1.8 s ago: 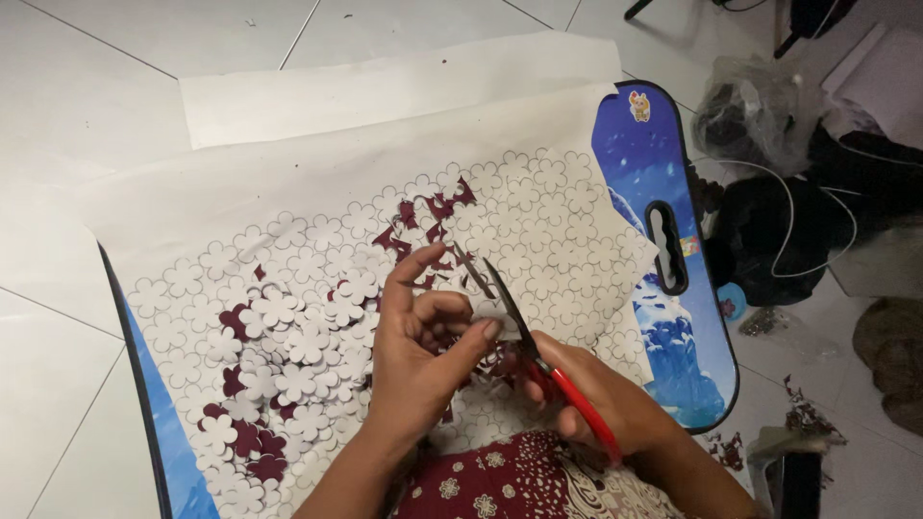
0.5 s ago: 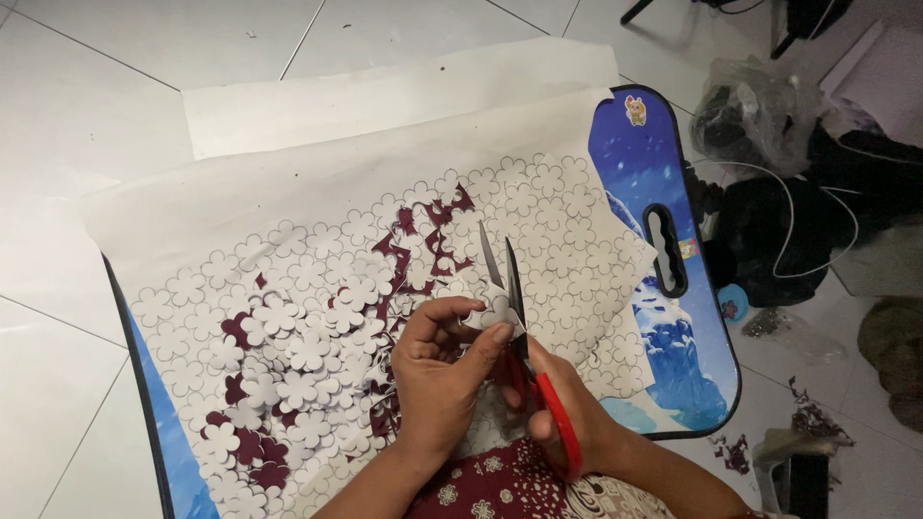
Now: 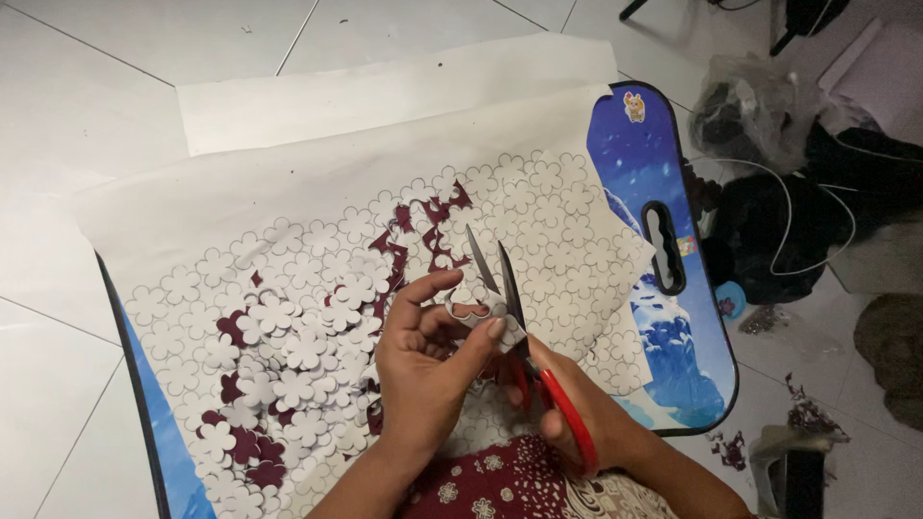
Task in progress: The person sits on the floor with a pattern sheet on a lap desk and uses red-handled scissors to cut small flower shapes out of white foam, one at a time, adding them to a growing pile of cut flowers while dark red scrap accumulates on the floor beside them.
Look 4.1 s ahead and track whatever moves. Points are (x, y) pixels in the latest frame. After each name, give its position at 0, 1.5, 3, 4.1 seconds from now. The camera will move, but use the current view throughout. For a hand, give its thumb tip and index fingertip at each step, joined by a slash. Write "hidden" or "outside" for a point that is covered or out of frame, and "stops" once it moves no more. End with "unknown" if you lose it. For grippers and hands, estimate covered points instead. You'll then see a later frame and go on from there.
red-handled scissors: (525, 352) (537, 367) (538, 361) (535, 359)
small white foam flower piece: (493, 319) (474, 319) (479, 316) (484, 313)
left hand: (492, 328)/(461, 276) (467, 321)/(433, 258) (485, 328)/(441, 252) (482, 328)/(436, 252)
right hand: (561, 410)/(491, 351) (589, 421)/(552, 407) (583, 420)/(557, 399) (575, 420)/(527, 381)

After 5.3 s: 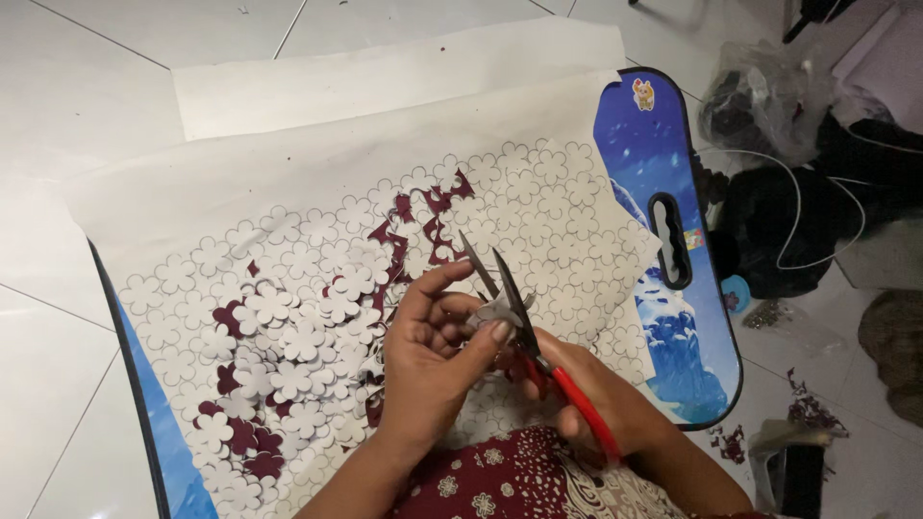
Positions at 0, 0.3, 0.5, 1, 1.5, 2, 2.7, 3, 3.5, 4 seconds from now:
left hand: (495, 330)/(469, 269) (499, 327)/(494, 313) (499, 324)/(494, 327) (484, 313)/(485, 306) (492, 320)/(485, 303) (494, 324)/(487, 307) (488, 321)/(482, 298) (479, 313)/(468, 285) (467, 302)/(438, 257) (495, 330)/(463, 262)
right hand: (577, 411)/(503, 348) (569, 413)/(490, 350) (562, 415)/(493, 348) (549, 413)/(498, 363) (559, 424)/(506, 332) (562, 426)/(502, 337) (571, 418)/(520, 383) (567, 414)/(519, 384) (564, 420)/(539, 396) (565, 417)/(516, 367)

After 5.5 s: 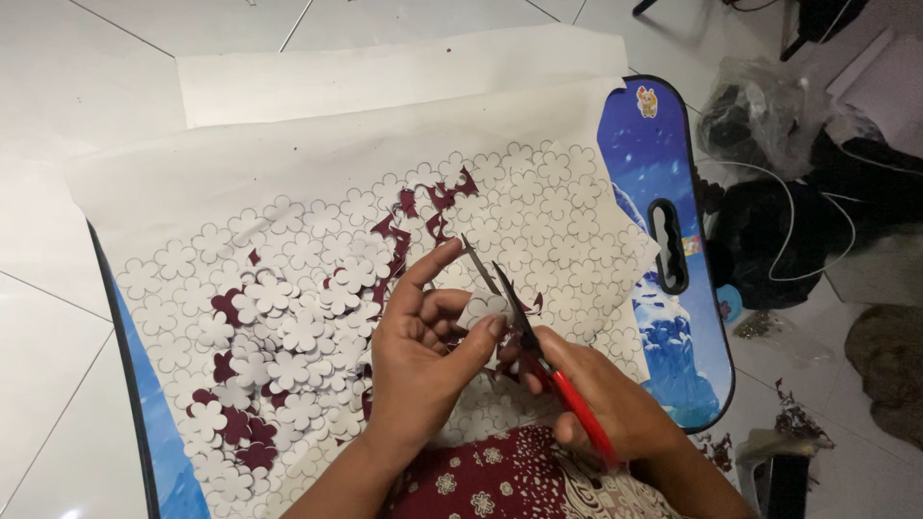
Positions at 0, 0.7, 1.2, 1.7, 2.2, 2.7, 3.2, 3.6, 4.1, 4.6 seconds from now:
small white foam flower piece: (485, 311) (479, 303) (469, 298) (464, 298) (483, 304) (499, 308) (501, 321) (499, 323) (486, 313) (471, 304)
left hand: (494, 326)/(457, 247) (484, 321)/(440, 240) (470, 312)/(422, 237) (463, 306)/(419, 234) (480, 323)/(454, 260) (506, 330)/(488, 301) (506, 329)/(495, 298) (501, 332)/(490, 296) (484, 319)/(470, 279) (467, 309)/(454, 270)
right hand: (569, 424)/(510, 354) (581, 422)/(555, 394) (574, 426)/(548, 401) (570, 431)/(552, 400) (561, 409)/(499, 367) (560, 411)/(494, 353) (565, 417)/(498, 340) (579, 413)/(499, 352) (582, 415)/(523, 383) (583, 428)/(545, 399)

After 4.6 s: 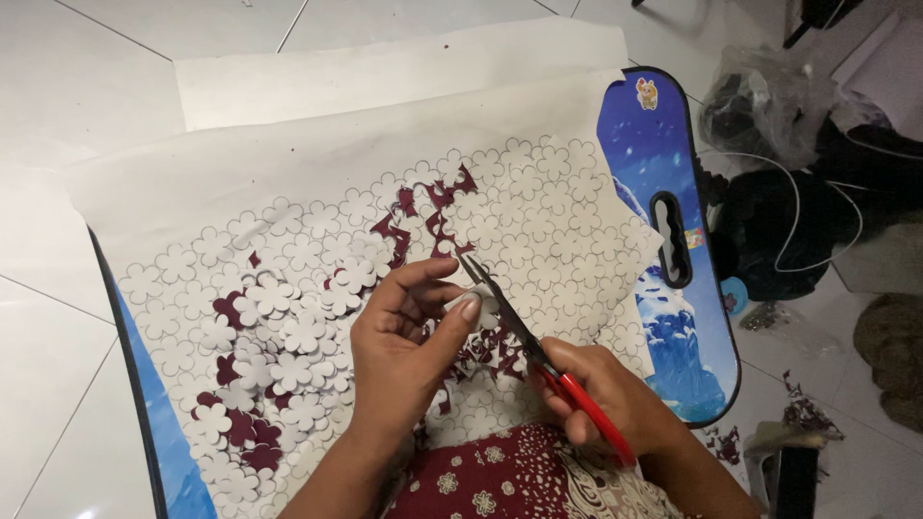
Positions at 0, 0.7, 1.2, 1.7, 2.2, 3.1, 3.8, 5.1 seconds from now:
small white foam flower piece: (473, 303) (476, 306) (484, 311) (478, 300) (487, 307) (488, 302) (504, 308) (503, 324)
left hand: (469, 307)/(455, 269) (486, 320)/(455, 260) (492, 328)/(462, 255) (480, 318)/(440, 245) (490, 323)/(454, 251) (477, 317)/(430, 232) (507, 327)/(495, 304) (504, 331)/(497, 302)
right hand: (588, 424)/(550, 395) (559, 426)/(517, 366) (573, 420)/(543, 380) (578, 426)/(551, 394) (570, 424)/(524, 365) (577, 431)/(553, 389) (576, 418)/(495, 345) (577, 413)/(496, 342)

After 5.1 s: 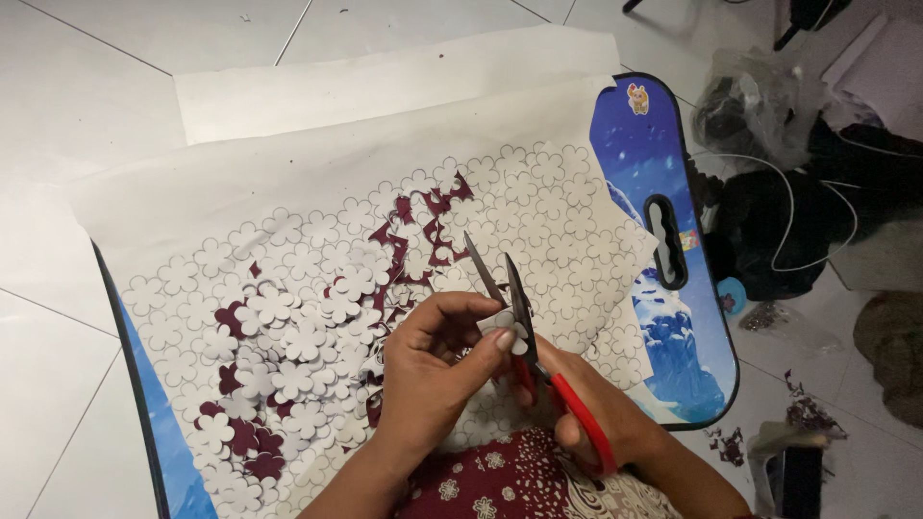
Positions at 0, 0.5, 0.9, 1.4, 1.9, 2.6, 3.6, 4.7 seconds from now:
small white foam flower piece: (502, 329) (493, 325) (483, 320) (473, 313) (468, 307) (488, 313) (472, 310) (472, 307)
left hand: (503, 336)/(496, 307) (491, 332)/(484, 304) (481, 324)/(469, 291) (470, 316)/(451, 279) (463, 307)/(439, 265) (493, 329)/(462, 264) (478, 317)/(440, 255) (469, 313)/(441, 263)
right hand: (576, 416)/(496, 347) (574, 409)/(516, 381) (583, 420)/(537, 395) (583, 426)/(554, 406) (568, 422)/(549, 404) (563, 417)/(520, 366) (567, 424)/(550, 395) (562, 428)/(544, 399)

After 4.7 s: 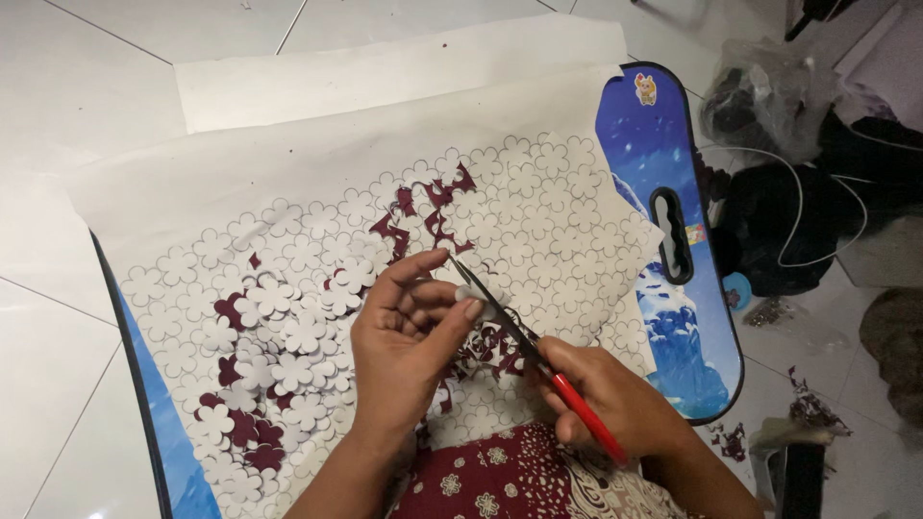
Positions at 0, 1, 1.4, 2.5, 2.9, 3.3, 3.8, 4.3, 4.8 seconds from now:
red-handled scissors: (537, 358) (523, 344) (521, 344) (527, 346) (528, 348) (529, 348) (531, 353) (536, 355) (543, 330)
small white foam flower piece: (473, 300) (498, 307) (495, 307) (493, 315) (486, 313) (488, 316) (478, 313) (470, 310) (456, 262)
left hand: (471, 306)/(443, 255) (501, 320)/(493, 324) (493, 314)/(487, 294) (489, 322)/(483, 293) (485, 313)/(460, 262) (489, 321)/(461, 264) (480, 316)/(448, 253) (472, 313)/(439, 250) (414, 264)/(429, 227)
right hand: (563, 422)/(546, 393) (560, 412)/(487, 345) (553, 408)/(487, 345) (573, 406)/(500, 356) (564, 407)/(499, 360) (567, 407)/(503, 364) (571, 409)/(531, 388) (570, 417)/(547, 395) (573, 372)/(538, 374)

